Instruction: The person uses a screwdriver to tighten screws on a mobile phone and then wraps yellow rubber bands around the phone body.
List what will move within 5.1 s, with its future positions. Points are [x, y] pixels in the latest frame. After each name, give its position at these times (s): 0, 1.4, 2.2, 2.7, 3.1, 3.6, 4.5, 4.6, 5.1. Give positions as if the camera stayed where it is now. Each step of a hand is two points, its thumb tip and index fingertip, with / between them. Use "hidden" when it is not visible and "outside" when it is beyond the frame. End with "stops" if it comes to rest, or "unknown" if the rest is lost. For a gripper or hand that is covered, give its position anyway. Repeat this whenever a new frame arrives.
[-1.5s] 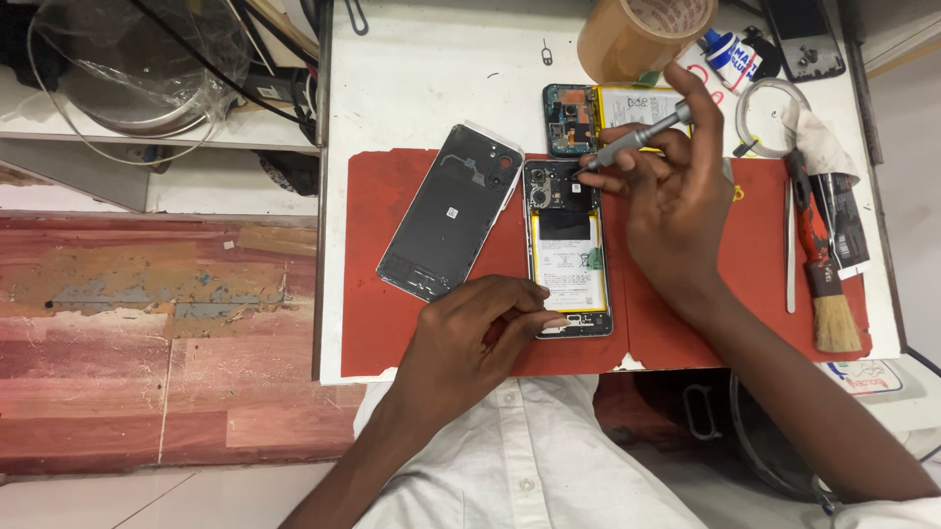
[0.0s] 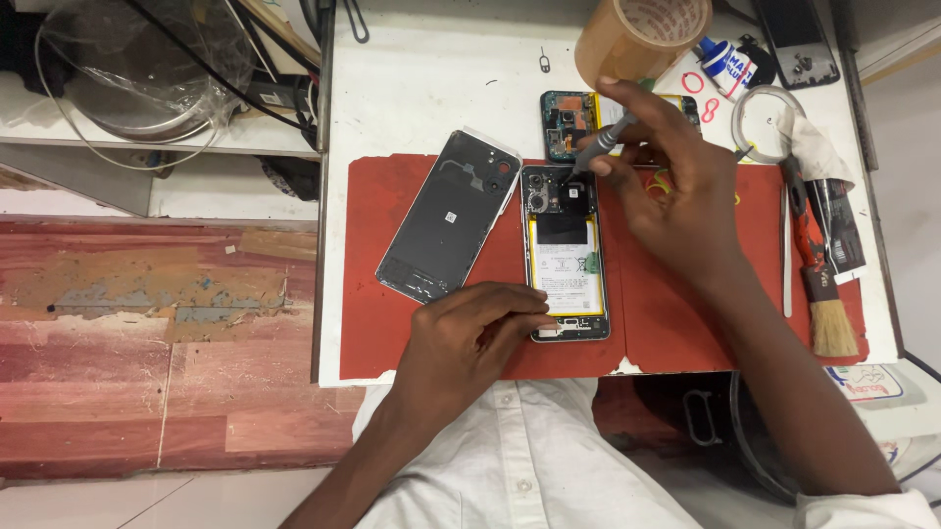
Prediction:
silver precision screwdriver: [604, 138] [606, 278] [648, 254] [600, 141] [597, 146] [567, 172] [563, 152] stops
left hand: [541, 319]/[542, 309] [545, 321]/[537, 305] [561, 340]/[542, 274] [549, 326]/[542, 283] [551, 322]/[547, 287] stops
right hand: [597, 159]/[608, 86] [608, 288]/[658, 209] [663, 266]/[707, 188] [589, 151]/[637, 72] [597, 159]/[627, 81] [598, 177]/[572, 119] [566, 163]/[561, 89] [565, 162]/[563, 91] [562, 162]/[548, 84]

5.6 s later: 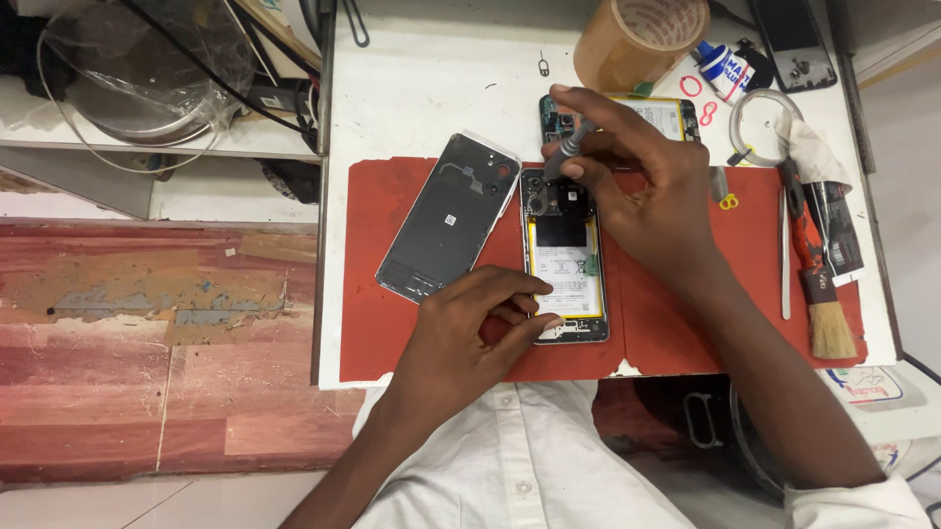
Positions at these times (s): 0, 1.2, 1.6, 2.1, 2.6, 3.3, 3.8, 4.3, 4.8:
silver precision screwdriver: [565, 151] [483, 179] [506, 159] [577, 130] [576, 133] [577, 130] [573, 132] [543, 162] [552, 150]
left hand: [549, 321]/[545, 290] [554, 336]/[534, 322] stops
right hand: [562, 163]/[562, 90] [483, 187]/[485, 102] [512, 163]/[525, 76] [572, 122]/[592, 60] [568, 127]/[587, 63] [568, 126]/[592, 57] [557, 134]/[581, 54] [552, 171]/[511, 120] [565, 171]/[531, 112]

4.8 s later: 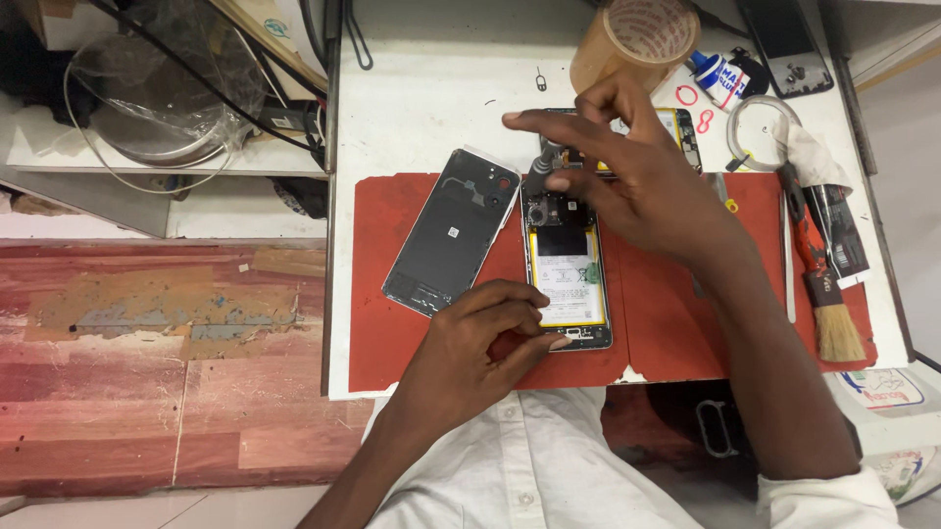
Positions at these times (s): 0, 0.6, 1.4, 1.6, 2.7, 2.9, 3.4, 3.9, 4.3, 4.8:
silver precision screwdriver: [543, 162] [539, 158] [544, 163] [547, 159] [771, 232] [784, 248] stops
open phone with exposed battery and black camera section: [565, 263] [565, 263] [565, 263] [565, 263] [565, 263] [565, 263] [563, 268] [574, 261] [597, 272] [616, 279]
left hand: [556, 342]/[536, 329] [559, 342]/[541, 327] [558, 344]/[538, 333] [559, 343]/[541, 333] [556, 348]/[541, 330] [555, 352]/[545, 319] [561, 352]/[544, 241] [566, 355]/[548, 240] [578, 279]/[560, 225] [583, 293]/[570, 236]
right hand: [559, 181]/[523, 126] [539, 182]/[516, 125] [548, 177]/[521, 125] [535, 188]/[533, 115] [754, 206]/[780, 175] [655, 210]/[665, 183] [569, 240]/[598, 216] [596, 231]/[615, 186] [641, 253]/[646, 207] [676, 237]/[665, 225]

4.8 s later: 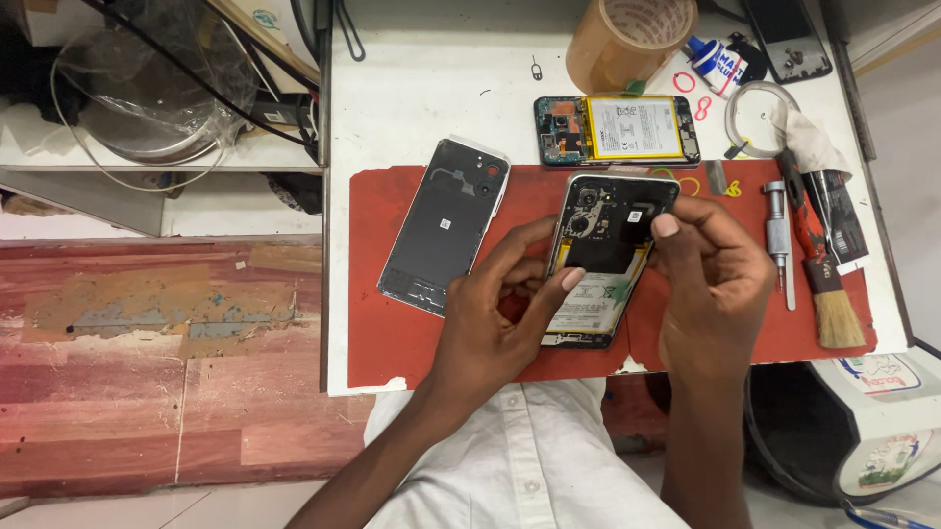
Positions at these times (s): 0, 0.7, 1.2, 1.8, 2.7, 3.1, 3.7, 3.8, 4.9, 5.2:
open phone with exposed battery and black camera section: [604, 260] [605, 267] [547, 266] [553, 266] [521, 242] [481, 214] [592, 307] [592, 306] [591, 287] [567, 267]
yellow rubber band: [732, 188] [732, 188] [743, 189] [628, 268] [614, 293] [653, 319] [730, 255] [707, 255] [631, 286] [599, 276]
left hand: [574, 277]/[562, 221] [596, 298]/[566, 226] [550, 279]/[511, 205] [589, 294]/[580, 225] [589, 284]/[585, 278] [561, 264]/[551, 249] [595, 302]/[574, 215] [601, 310]/[584, 209] [612, 273]/[625, 267] [624, 254]/[620, 227]
right hand: [668, 219]/[657, 209] [668, 238]/[651, 212] [756, 197]/[762, 175] [635, 268]/[629, 256] [626, 301]/[609, 292] [766, 380]/[728, 412] [661, 320]/[707, 153] [659, 335]/[671, 164] [614, 392]/[588, 348] [584, 395]/[563, 363]

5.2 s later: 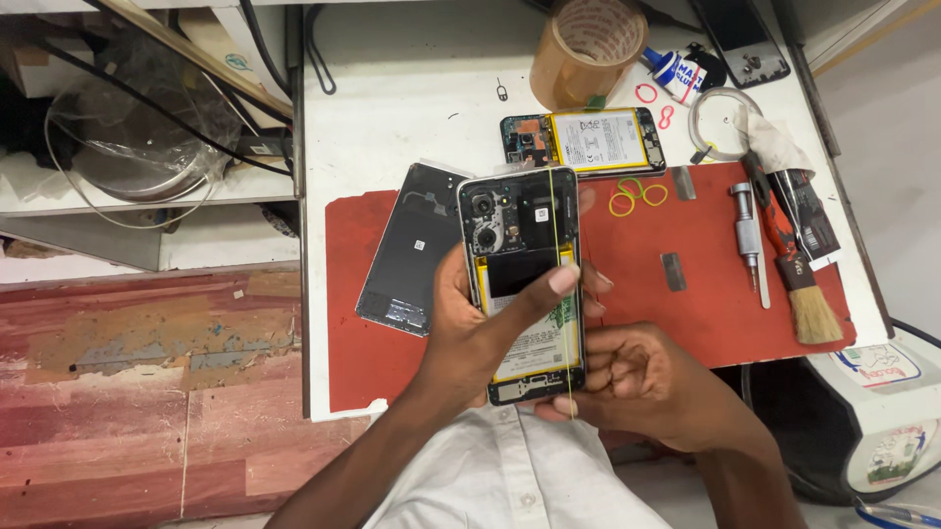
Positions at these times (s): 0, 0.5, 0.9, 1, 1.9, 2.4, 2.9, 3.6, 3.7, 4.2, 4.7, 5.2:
open phone with exposed battery and black camera section: [523, 284] [524, 279] [511, 279] [509, 276] [503, 272] [496, 265] [487, 269] [481, 283] [474, 286] [559, 374] [515, 332] [492, 280]
yellow rubber band: [563, 289] [557, 284] [543, 274] [541, 272] [534, 267] [524, 259] [519, 263] [514, 274] [508, 277] [547, 345] [485, 325] [471, 278]
left hand: [574, 268]/[574, 242] [563, 264]/[564, 215] [496, 225]/[549, 213] [487, 227]/[544, 220] [474, 207]/[534, 194] [466, 196]/[519, 185] [506, 244]/[504, 194] [456, 237]/[474, 232] [433, 223]/[459, 241] [344, 219]/[422, 276] [493, 265]/[546, 234] [528, 254]/[450, 151]
right hand: [562, 407]/[541, 377] [579, 411]/[541, 348] [579, 365]/[551, 307] [581, 368]/[557, 304] [654, 329]/[559, 308] [644, 281]/[588, 276] [571, 335]/[556, 313] [541, 352]/[533, 312] [531, 374]/[527, 312] [638, 322]/[612, 310] [655, 204]/[668, 174] [635, 206]/[641, 199]

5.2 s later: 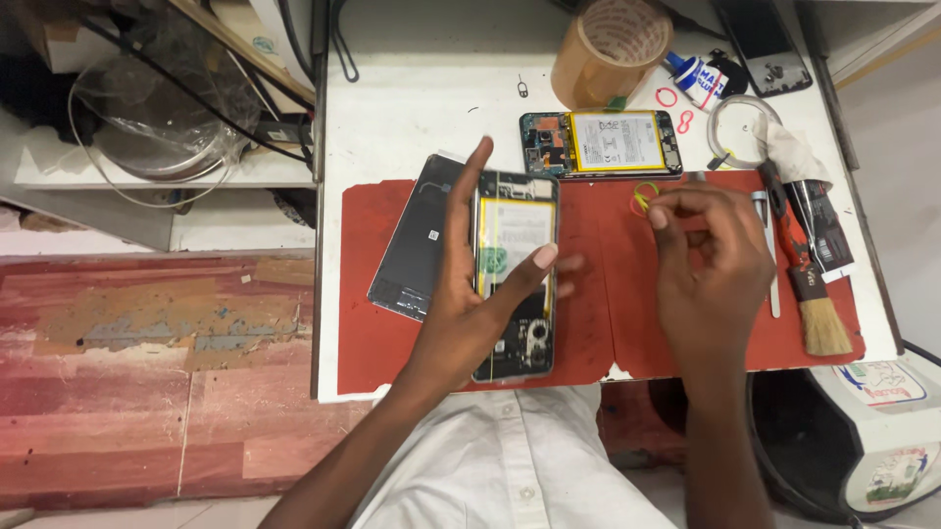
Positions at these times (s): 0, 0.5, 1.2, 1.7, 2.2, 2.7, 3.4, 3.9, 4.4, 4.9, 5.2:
open phone with exposed battery and black camera section: [515, 276] [495, 237] [565, 297] [568, 298] [576, 323] [576, 335] [528, 292] [531, 298] [530, 302] [527, 297] [533, 304]
yellow rubber band: [494, 273] [478, 225] [542, 285] [547, 290] [546, 311] [548, 323] [501, 294] [506, 303] [505, 307] [503, 304] [509, 309]
yellow rubber band: [644, 203] [571, 268] [623, 403] [701, 372] [660, 283] [638, 298] [567, 302] [569, 311] [566, 311] [560, 302] [562, 302]
left hand: [553, 252]/[480, 147] [553, 253]/[550, 238] [601, 359]/[612, 285] [623, 347]/[513, 171] [599, 293]/[598, 268] [603, 327]/[610, 314] [535, 264]/[561, 235] [539, 244]/[572, 236] [532, 246]/[563, 232] [529, 245]/[557, 231] [537, 253]/[557, 239]
right hand: [658, 213]/[665, 206] [595, 281]/[572, 280] [667, 379]/[667, 257] [671, 413]/[628, 327] [619, 352]/[622, 196] [604, 360]/[588, 234] [583, 423]/[558, 396] [582, 434]/[550, 393] [581, 424]/[556, 400] [590, 389]/[555, 360] [600, 377]/[556, 354]

